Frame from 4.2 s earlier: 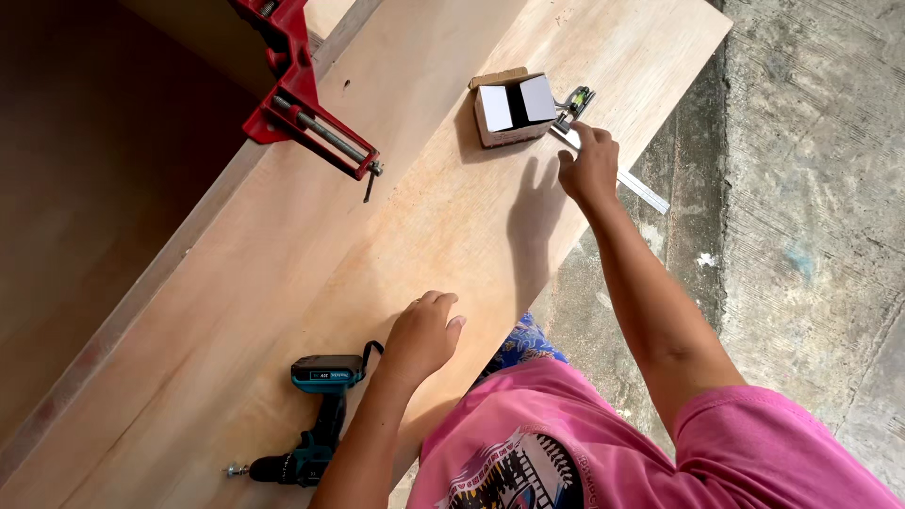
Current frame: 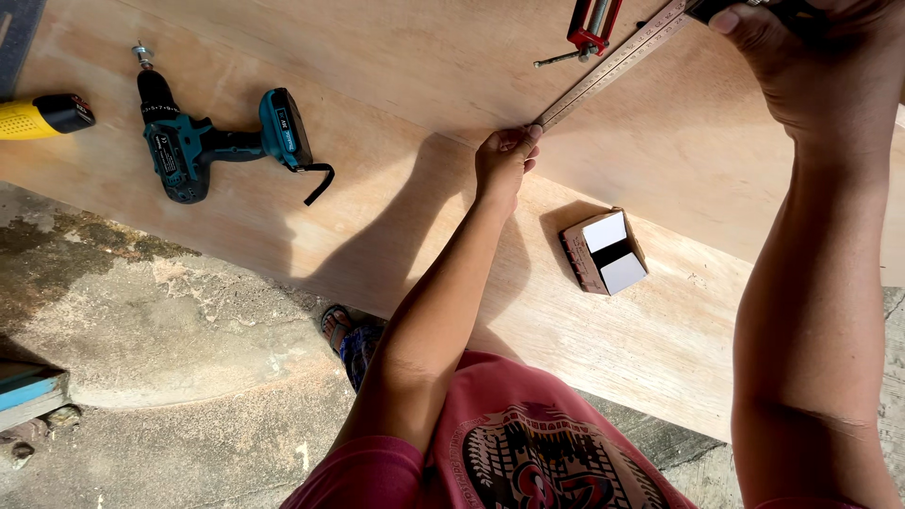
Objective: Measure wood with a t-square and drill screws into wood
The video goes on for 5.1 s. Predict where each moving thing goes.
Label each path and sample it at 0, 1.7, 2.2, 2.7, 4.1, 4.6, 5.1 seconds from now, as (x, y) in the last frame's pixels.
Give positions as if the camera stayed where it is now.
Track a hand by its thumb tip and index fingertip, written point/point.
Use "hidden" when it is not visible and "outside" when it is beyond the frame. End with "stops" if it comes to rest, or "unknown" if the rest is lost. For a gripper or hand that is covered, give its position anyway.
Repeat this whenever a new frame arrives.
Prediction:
combination square with black head and steel ruler: (662, 24) (646, 26) (661, 13) (625, 41) stops
teal and black cordless drill: (209, 146) (209, 146) (209, 146) (209, 146) (291, 239) (501, 318) (492, 271)
left hand: (538, 127)/(527, 136) (535, 128)/(523, 138) (536, 130)/(524, 140) (496, 270)/(485, 265) (197, 203)/(223, 208) (497, 203)/(515, 217) (515, 167)/(518, 154)

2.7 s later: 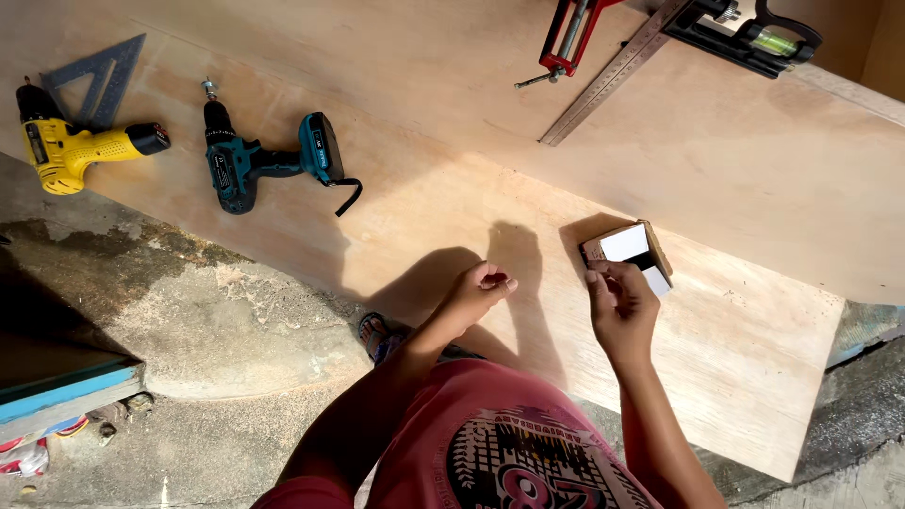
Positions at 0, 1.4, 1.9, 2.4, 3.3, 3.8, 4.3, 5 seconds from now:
teal and black cordless drill: (257, 161) (319, 248) (510, 328) (506, 283) (516, 246) stops
left hand: (515, 282)/(506, 277) (243, 216)/(265, 221) (506, 216)/(529, 229) (525, 182)/(533, 169) (539, 148)/(529, 125) stops
right hand: (592, 275)/(597, 270) (335, 254)/(341, 216) (495, 309)/(517, 304) (496, 277)/(518, 266) (510, 239)/(520, 236) (509, 237)/(520, 235) stops

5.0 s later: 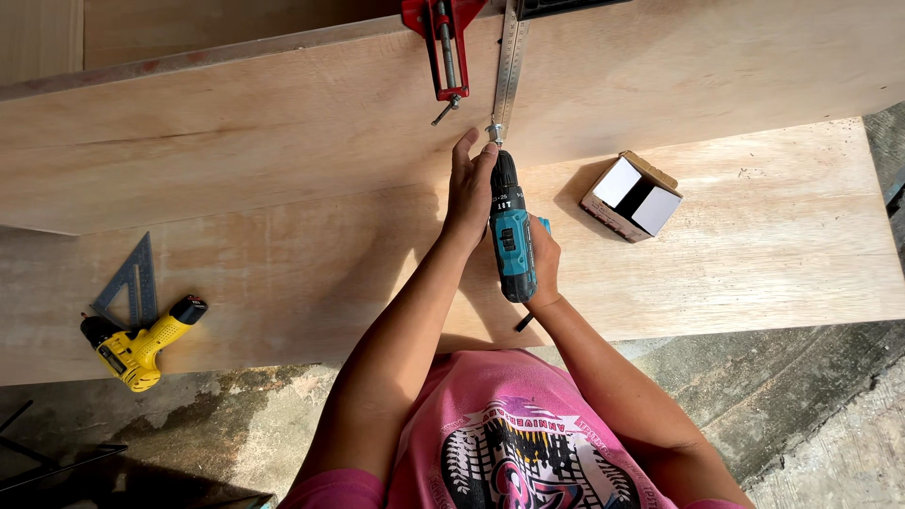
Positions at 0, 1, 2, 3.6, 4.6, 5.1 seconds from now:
right hand: (507, 236)/(512, 224) (506, 236)/(511, 223) (507, 236)/(512, 230) (499, 244)/(507, 246) (506, 228)/(511, 233) (510, 233)/(517, 236)

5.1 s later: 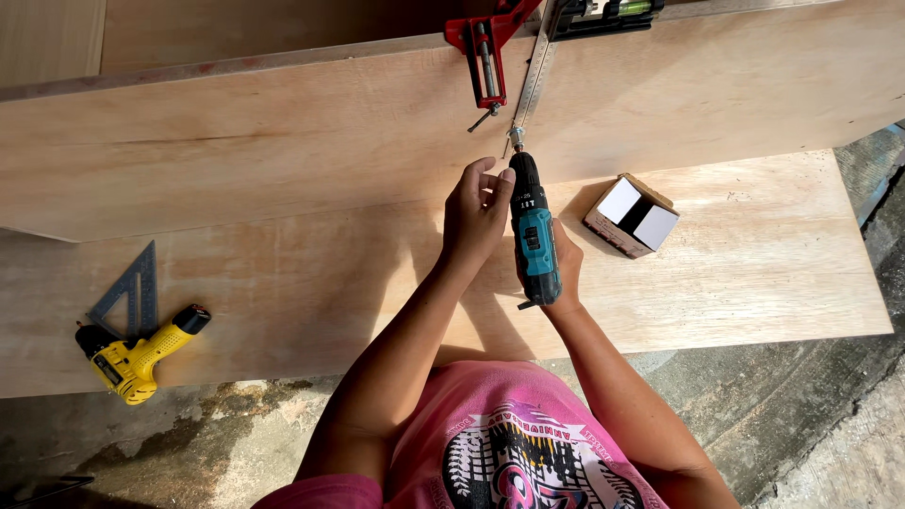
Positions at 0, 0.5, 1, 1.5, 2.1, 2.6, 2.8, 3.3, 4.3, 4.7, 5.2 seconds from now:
combination square with black head and steel ruler: (544, 51) (553, 45) (476, 153) (380, 283) (400, 283) stops
teal and black cordless drill: (534, 240) (535, 235) (529, 241) (535, 237) (533, 237) (535, 234) (530, 233) (530, 231) (542, 272) (528, 296) (535, 296)
left hand: (503, 172)/(491, 162) (602, 16)/(582, 4) (508, 110)/(473, 113) (356, 224)/(362, 237) (389, 164)/(383, 175) (457, 11)/(442, 47) stops
right hand: (525, 243)/(532, 245) (525, 246)/(536, 246) (526, 253)/(534, 250) (523, 240)/(531, 241) (516, 235)/(523, 228) (520, 236)/(530, 234) (524, 237)/(528, 232) (527, 240)/(535, 237) (544, 271)/(553, 280) (543, 305)/(526, 269) (617, 232)/(614, 224)

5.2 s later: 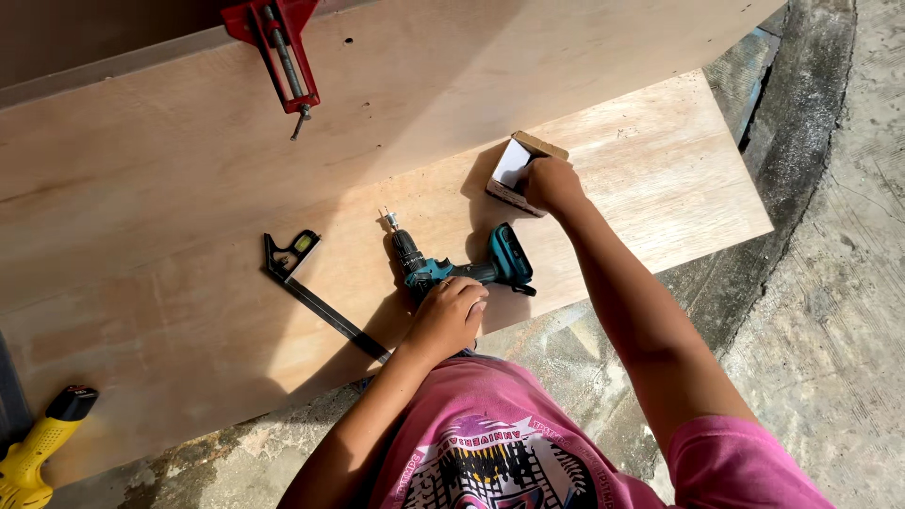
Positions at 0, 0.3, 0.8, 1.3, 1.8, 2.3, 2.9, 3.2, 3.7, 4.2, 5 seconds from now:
yellow cordless drill: (31, 455) (31, 455) (31, 455) (31, 455) (10, 471) (169, 400) (485, 313) (494, 305) (459, 256) (442, 236) (436, 225)
black screw: hidden hidden hidden (371, 238) (59, 508) (179, 408) (328, 283) (405, 219) (386, 122) (380, 101) (381, 101)
left hand: (479, 303)/(485, 293) (477, 300)/(481, 295) (466, 286)/(472, 281) (353, 262)/(371, 252) outside/(57, 503) (52, 508)/(62, 485) (365, 216)/(379, 210) (389, 202)/(402, 199) (392, 131)/(397, 123) (387, 110)/(388, 97) (382, 99)/(383, 93)
right hand: (523, 189)/(519, 181) (525, 173)/(531, 166) (548, 175)/(540, 171) (381, 224)/(381, 221) outside (100, 461)/(35, 444) (436, 314)/(448, 288) (456, 298)/(469, 293) (442, 260)/(454, 238) (426, 242)/(439, 216) (424, 241)/(435, 217)

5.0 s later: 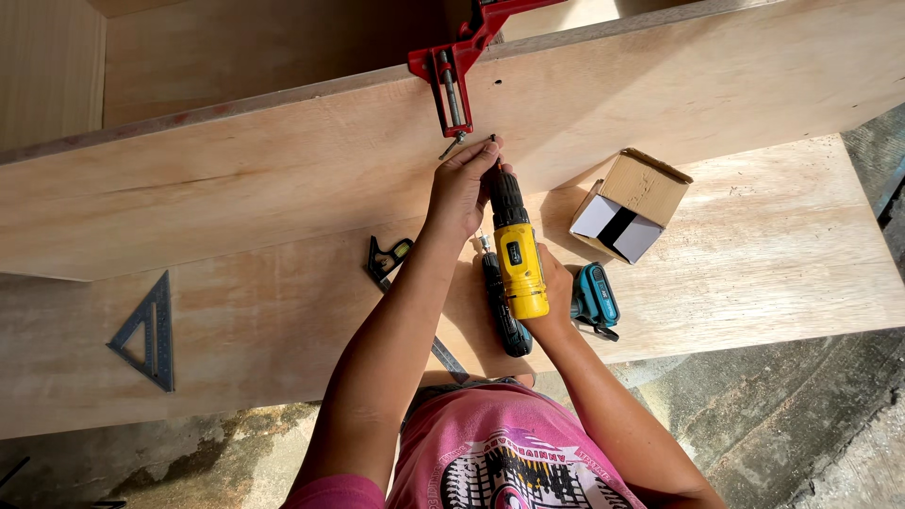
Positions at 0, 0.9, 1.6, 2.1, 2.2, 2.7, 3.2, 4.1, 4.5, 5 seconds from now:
yellow cordless drill: (519, 260) (518, 251) (518, 258) (513, 247) (513, 247) (512, 243) (509, 238) (466, 325) (311, 353) (222, 385)
black screw: (495, 144) (495, 155) (501, 175) (493, 160) (491, 160) (490, 156) (486, 152) (438, 225) hidden hidden
left hand: (496, 143)/(497, 137) (490, 63)/(488, 37) (511, 78)/(512, 51) (522, 82)/(518, 52) (521, 83)/(517, 51) (522, 85)/(517, 46) (523, 82)/(516, 44) (432, 194)/(425, 179) (348, 437)/(358, 440) outside
right hand: (508, 273)/(523, 253) (506, 257)/(518, 249) (505, 258)/(520, 245) (499, 254)/(516, 236) (498, 255)/(515, 236) (496, 248)/(512, 234) (497, 242)/(511, 228) (490, 326)/(491, 310) (368, 335)/(331, 315) (183, 457)/(174, 430)

